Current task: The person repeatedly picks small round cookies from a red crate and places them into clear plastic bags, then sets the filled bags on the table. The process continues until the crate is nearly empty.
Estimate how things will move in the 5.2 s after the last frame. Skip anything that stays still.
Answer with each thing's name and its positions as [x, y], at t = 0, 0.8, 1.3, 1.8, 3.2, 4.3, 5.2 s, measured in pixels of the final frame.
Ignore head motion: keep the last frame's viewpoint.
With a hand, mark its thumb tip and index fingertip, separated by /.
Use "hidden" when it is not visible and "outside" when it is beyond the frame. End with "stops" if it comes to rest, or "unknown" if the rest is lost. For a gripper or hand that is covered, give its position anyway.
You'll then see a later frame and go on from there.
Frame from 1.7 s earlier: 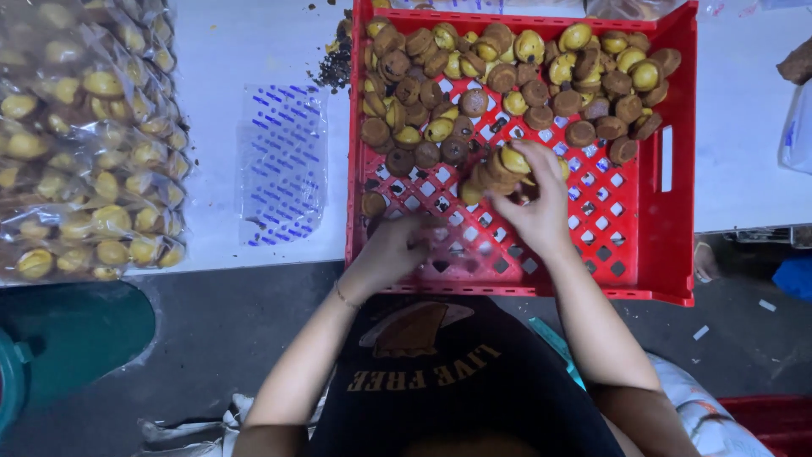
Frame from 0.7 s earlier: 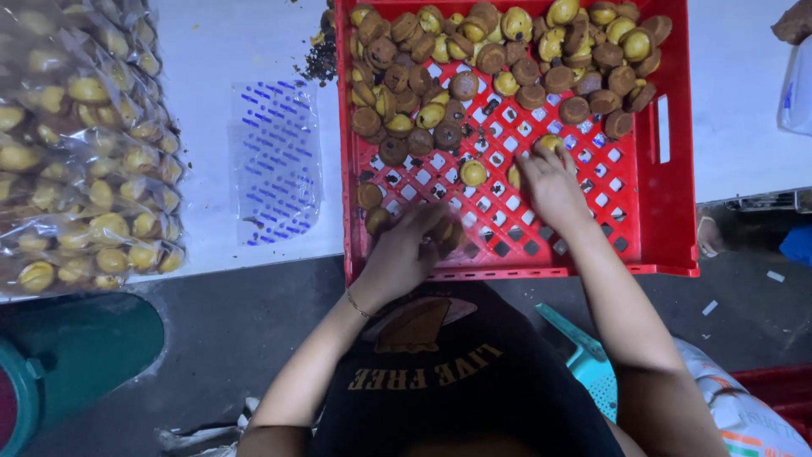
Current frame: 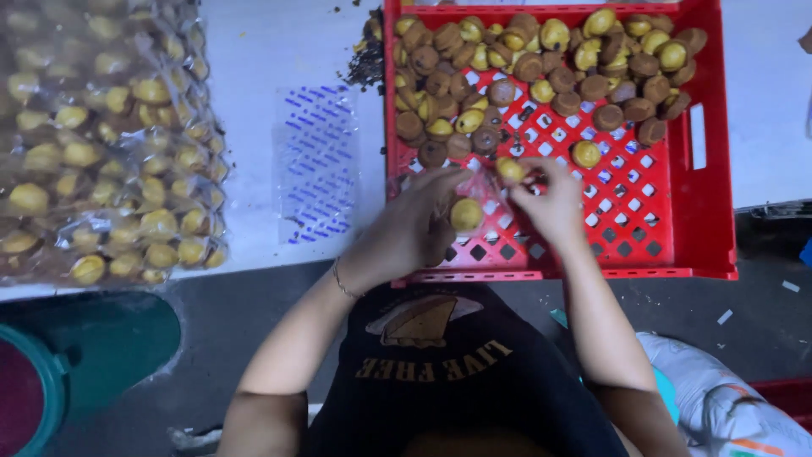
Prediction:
clear plastic bag: [463, 212] [255, 214] hidden hidden hidden hidden hidden
clear plastic bag: hidden hidden [271, 175] [311, 172] [363, 226] [362, 229] [477, 193]
stack of round cookies: [463, 217] [256, 217] hidden hidden hidden hidden hidden
stack of round cookies: hidden hidden hidden hidden [565, 95] [507, 96] [513, 148]
left hand: [450, 233]/[476, 171] [225, 208]/[234, 195] [184, 164]/[179, 142] [313, 193]/[312, 182] [323, 236]/[343, 212] [321, 247]/[344, 222] [492, 196]/[493, 170]
right hand: [507, 189]/[522, 169] [321, 228]/[316, 212] [371, 224]/[374, 213] [321, 191]/[319, 183] [559, 120]/[571, 98] [507, 113]/[507, 87] [515, 172]/[531, 122]

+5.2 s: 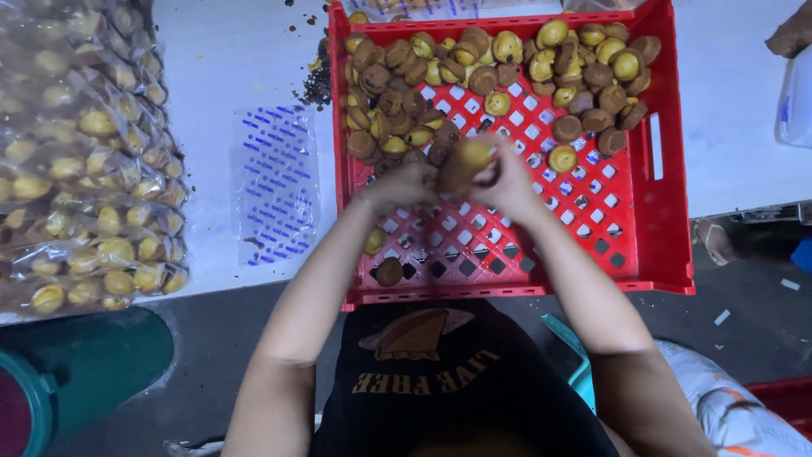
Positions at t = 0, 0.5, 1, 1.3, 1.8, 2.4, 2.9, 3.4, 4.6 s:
clear plastic bag: [434, 209] [419, 212] [421, 221] [418, 217] [447, 204] [375, 225] [136, 223] hidden hidden
clear plastic bag: hidden hidden hidden hidden hidden hidden [253, 197] [253, 197] [334, 264]
stack of round cookies: [464, 165] [414, 210] [414, 223] [411, 218] [440, 208] [355, 237] [111, 233] hidden hidden
left hand: [443, 215]/[448, 187] [405, 233]/[410, 188] [397, 243]/[416, 190] [402, 238]/[420, 183] [426, 232]/[448, 178] [311, 222]/[347, 212] [85, 218]/[99, 222] [210, 205]/[216, 200] [279, 246]/[287, 269]
right hand: [468, 189]/[481, 139] [421, 205]/[401, 184] [447, 150]/[443, 114] [466, 151]/[469, 121] [546, 181]/[561, 146] [370, 227]/[394, 203] [206, 253]/[201, 236] [257, 245]/[264, 234] [366, 234]/[363, 236]

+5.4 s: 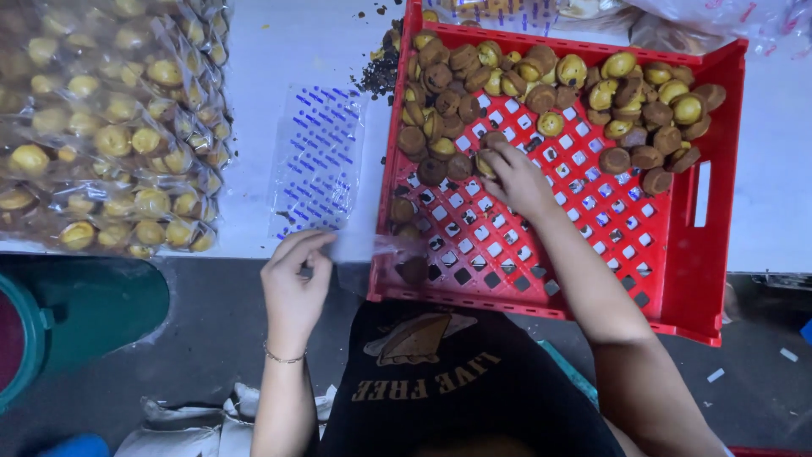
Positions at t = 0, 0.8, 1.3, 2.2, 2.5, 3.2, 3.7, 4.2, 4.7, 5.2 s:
clear plastic bag: [368, 248] [422, 263] [456, 224] [463, 221] [464, 221] [260, 243] [68, 201] hidden hidden hidden
clear plastic bag: hidden hidden hidden hidden hidden [311, 142] [311, 142] [315, 152] [328, 167] [352, 214]
stack of round cookies: [487, 163] [499, 140] [459, 212] [461, 213] [462, 225] [242, 255] [50, 205] hidden hidden hidden
left hand: [315, 252]/[333, 238] [377, 255]/[405, 234] [473, 217]/[487, 189] [461, 228]/[479, 186] [439, 238]/[465, 185] [202, 249]/[229, 247] [87, 259]/[38, 243] [265, 207]/[260, 191] [307, 166]/[308, 168] [300, 206]/[308, 201]
right hand: [482, 177]/[484, 153] [485, 149]/[509, 120] [454, 221]/[452, 188] [475, 218]/[469, 209] [468, 165]/[468, 140] [260, 258]/[271, 218] [26, 178]/[39, 171] [182, 107]/[196, 102] [312, 167]/[309, 160] [388, 191]/[376, 176]

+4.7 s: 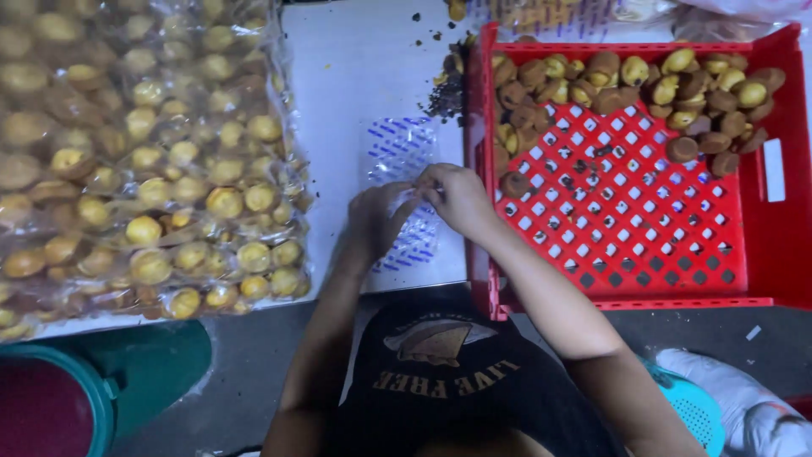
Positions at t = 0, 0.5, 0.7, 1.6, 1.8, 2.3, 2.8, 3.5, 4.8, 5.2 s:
clear plastic bag: [402, 190] [444, 233] [452, 258] [463, 274] [467, 271] [562, 266] [532, 214] [585, 214] [606, 195] [534, 200]
stack of round cookies: hidden hidden [521, 154] [542, 52] [523, 63] [525, 82] [548, 205] [594, 214] [598, 201] [454, 225]
left hand: [415, 195]/[410, 196] [431, 236]/[434, 230] [424, 262]/[437, 249] [442, 294]/[457, 280] [443, 293]/[459, 280] [533, 283]/[551, 251] [565, 215]/[574, 182] [598, 222]/[617, 190] [598, 207]/[627, 170] [517, 203]/[529, 197]
right hand: [420, 195]/[418, 189] [509, 209]/[498, 196] [527, 167]/[525, 142] [544, 73]/[553, 36] [533, 83]/[531, 45] [516, 103]/[542, 61] [563, 224]/[551, 195] [683, 150]/[687, 128] [654, 226]/[639, 198] [535, 219]/[548, 183]

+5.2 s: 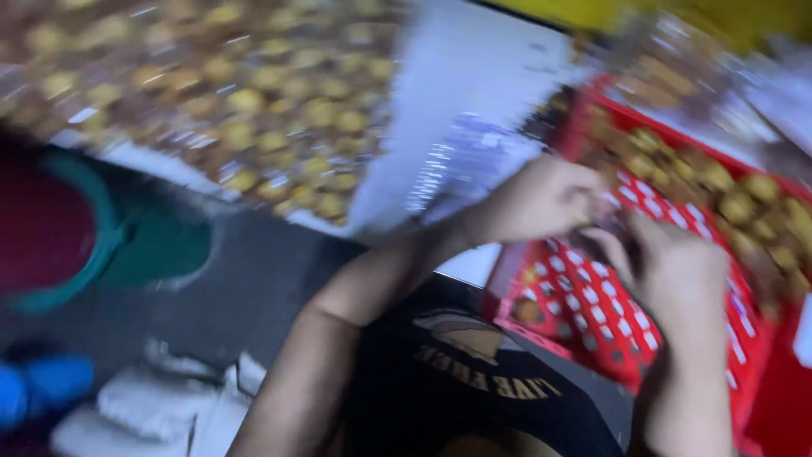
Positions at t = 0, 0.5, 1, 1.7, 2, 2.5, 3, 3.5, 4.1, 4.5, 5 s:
clear plastic bag: [599, 226] [350, 170] [329, 154] hidden hidden hidden hidden hidden hidden hidden hidden
clear plastic bag: hidden [454, 183] [454, 183] [462, 182] [466, 183] [480, 228] [572, 322] [541, 319] [506, 308] [508, 300] [532, 308]
stack of round cookies: [512, 221] [351, 172] [329, 154] hidden hidden hidden hidden hidden hidden hidden hidden
stack of round cookies: hidden hidden hidden hidden hidden hidden hidden hidden [584, 185] [612, 175] [659, 203]
left hand: [593, 211]/[605, 210] [336, 153]/[337, 160] [373, 204]/[365, 205] [461, 217]/[460, 205] [460, 213]/[459, 212] [477, 237]/[480, 225] [542, 329]/[546, 333] [496, 304]/[505, 312] [470, 290]/[498, 287] [470, 286]/[500, 275] [483, 301]/[521, 279]
right hand: [597, 238]/[622, 213] [514, 221]/[514, 201] [535, 233]/[532, 203] [471, 217]/[471, 192] [469, 221]/[468, 188] [500, 233]/[499, 233] [560, 269]/[554, 273] [573, 276]/[561, 272] [588, 187]/[593, 173] [592, 182]/[612, 161] [638, 206]/[682, 191]

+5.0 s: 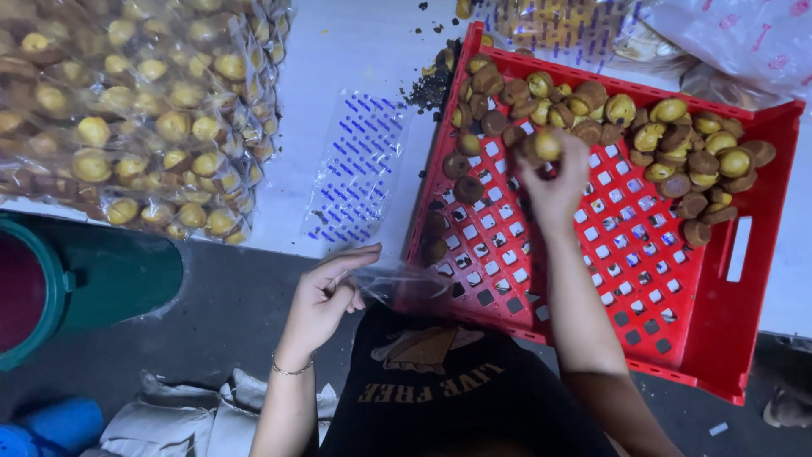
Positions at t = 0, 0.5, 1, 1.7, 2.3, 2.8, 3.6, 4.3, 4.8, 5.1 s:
clear plastic bag: [406, 287] [510, 278] [514, 251] [487, 243] [429, 224] [374, 225] [341, 214] [295, 176] hidden hidden
stack of round cookies: [540, 149] [563, 182] [581, 189] [514, 230] [412, 230] [356, 226] [325, 218] [271, 173] hidden hidden
left hand: [345, 291]/[377, 262] [482, 266]/[500, 251] [520, 236]/[531, 226] [514, 238]/[541, 217] [379, 247]/[425, 192] [328, 243]/[359, 192] [306, 220]/[342, 176] [286, 187]/[295, 159] unknown
right hand: [524, 156]/[558, 132] [552, 191]/[574, 160] [560, 204]/[614, 168] [508, 251]/[507, 214] [509, 179]/[498, 164] [502, 176]/[501, 160] [490, 171]/[502, 165] [300, 178]/[303, 175] unknown

